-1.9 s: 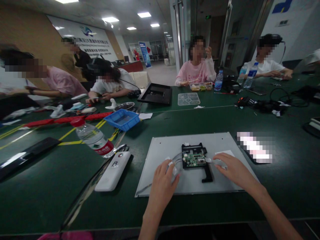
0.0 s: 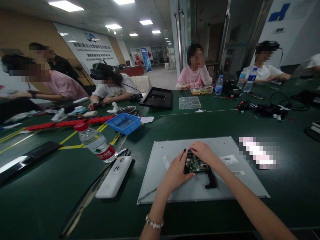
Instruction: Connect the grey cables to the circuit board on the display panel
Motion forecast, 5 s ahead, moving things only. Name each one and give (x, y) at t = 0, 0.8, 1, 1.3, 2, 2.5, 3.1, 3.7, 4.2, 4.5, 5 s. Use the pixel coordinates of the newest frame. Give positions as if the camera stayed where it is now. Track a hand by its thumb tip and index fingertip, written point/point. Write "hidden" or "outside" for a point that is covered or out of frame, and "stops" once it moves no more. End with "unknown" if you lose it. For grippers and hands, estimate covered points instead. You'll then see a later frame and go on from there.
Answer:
small white tape piece: (189, 149) (211, 145) (212, 144) (212, 144) (212, 144) (212, 144) (210, 144) (198, 145) (190, 148) stops
left hand: (193, 175)/(189, 152) (168, 163)/(173, 151) (169, 162)/(174, 150) (174, 164)/(171, 149) (167, 163)/(171, 151) (188, 156)/(187, 139) (190, 175)/(189, 145) stops
right hand: (189, 152)/(188, 145) (211, 150)/(207, 143) (206, 166)/(201, 145) (206, 172)/(200, 146) (206, 171)/(200, 146) (206, 161)/(202, 142) (213, 146)/(209, 146) (199, 144)/(196, 144) (193, 149)/(191, 151) (193, 150)/(191, 151) (202, 148)/(198, 146)

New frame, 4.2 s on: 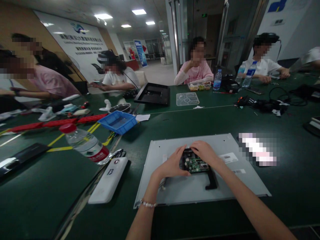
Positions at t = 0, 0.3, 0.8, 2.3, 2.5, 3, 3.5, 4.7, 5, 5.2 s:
long white tape strip: (165, 159) (165, 159) (165, 159) (165, 159) (165, 159) (165, 159) (165, 167) (171, 170) stops
left hand: (189, 176)/(187, 145) (189, 176)/(187, 145) (189, 176)/(187, 145) (210, 174)/(212, 166) (209, 173)/(211, 167) (197, 161)/(201, 153) (166, 159)/(169, 155) (172, 175)/(176, 168) (172, 177)/(173, 167) (173, 175)/(172, 165)
right hand: (192, 149)/(190, 150) (191, 149)/(189, 150) (201, 148)/(196, 145) (213, 162)/(211, 163) (213, 163)/(211, 162) (217, 160)/(214, 160) (216, 162)/(212, 163) (178, 200)/(173, 181) (177, 210)/(175, 183) (176, 216)/(175, 184)

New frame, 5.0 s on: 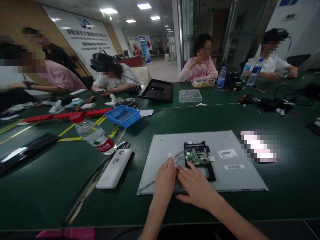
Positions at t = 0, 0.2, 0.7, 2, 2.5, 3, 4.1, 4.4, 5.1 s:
small white tape piece: (211, 159) (211, 159) (211, 159) (211, 158) (210, 157) (219, 154) (216, 156) stops
left hand: (173, 168)/(174, 159) (173, 167)/(173, 157) (174, 167)/(173, 155) (190, 143)/(191, 145) (190, 142)/(190, 145) (191, 142)/(192, 143) (169, 153)/(172, 152) (167, 147)/(171, 147) (168, 146)/(171, 143)
right hand: (176, 197)/(175, 174) (175, 202)/(175, 175) (176, 201)/(176, 177) (217, 160)/(211, 158) (215, 160)/(210, 158) (224, 159)/(217, 155) (224, 160)/(217, 156) (224, 160)/(217, 156) (218, 160)/(215, 152)

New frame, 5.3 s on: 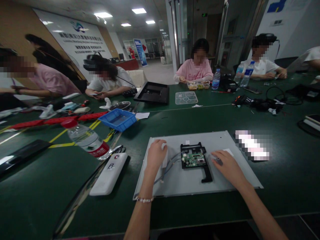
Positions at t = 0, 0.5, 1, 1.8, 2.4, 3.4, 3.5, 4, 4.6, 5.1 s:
small white tape piece: (187, 143) (187, 143) (187, 143) (187, 143) (187, 143) (187, 143) (187, 143) (187, 143) (187, 141) (203, 137)
left hand: (165, 146)/(167, 143) (188, 148)/(188, 137) (188, 170)/(186, 141) stops
right hand: (214, 160)/(210, 154) (215, 159)/(211, 154) (215, 159)/(212, 153) (215, 159)/(213, 151) (215, 158)/(213, 153) (215, 160)/(213, 154) (216, 159)/(213, 155) (219, 155)/(217, 151) (188, 142)/(186, 140) (204, 135)/(202, 136)

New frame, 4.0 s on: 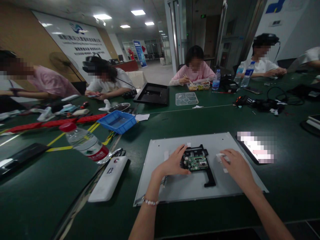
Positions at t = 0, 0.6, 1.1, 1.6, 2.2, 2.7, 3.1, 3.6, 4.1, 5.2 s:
small white tape piece: (189, 145) (189, 143) (205, 139) (209, 142) (209, 140) (196, 146) (196, 145) (196, 146) (196, 145) (207, 143)
right hand: (223, 158)/(219, 153) (190, 144)/(188, 142) (206, 137)/(203, 137) (212, 145)/(209, 143) (210, 141)/(207, 141) (199, 148)/(197, 148) (199, 148)/(196, 148) (200, 148)/(196, 147) (200, 148)/(197, 146) (212, 145)/(207, 143)

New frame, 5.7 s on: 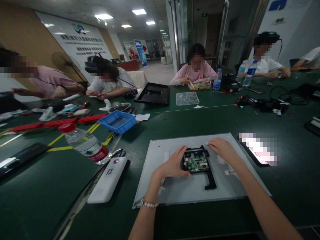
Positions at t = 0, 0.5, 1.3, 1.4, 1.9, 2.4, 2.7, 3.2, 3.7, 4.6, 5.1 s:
small white tape piece: (207, 143) (196, 147) (204, 143) (208, 144) (211, 150) (212, 151) (211, 149) (212, 147) (212, 148) (214, 147) (215, 149)
right hand: (210, 145)/(208, 146) (200, 149)/(197, 149) (207, 145)/(202, 143) (209, 144)/(206, 144) (216, 151)/(212, 151) (216, 152)/(212, 149) (214, 151)/(211, 150) (216, 148)/(212, 148) (214, 150)/(211, 148) (218, 148)/(214, 147) (220, 150)/(216, 147)

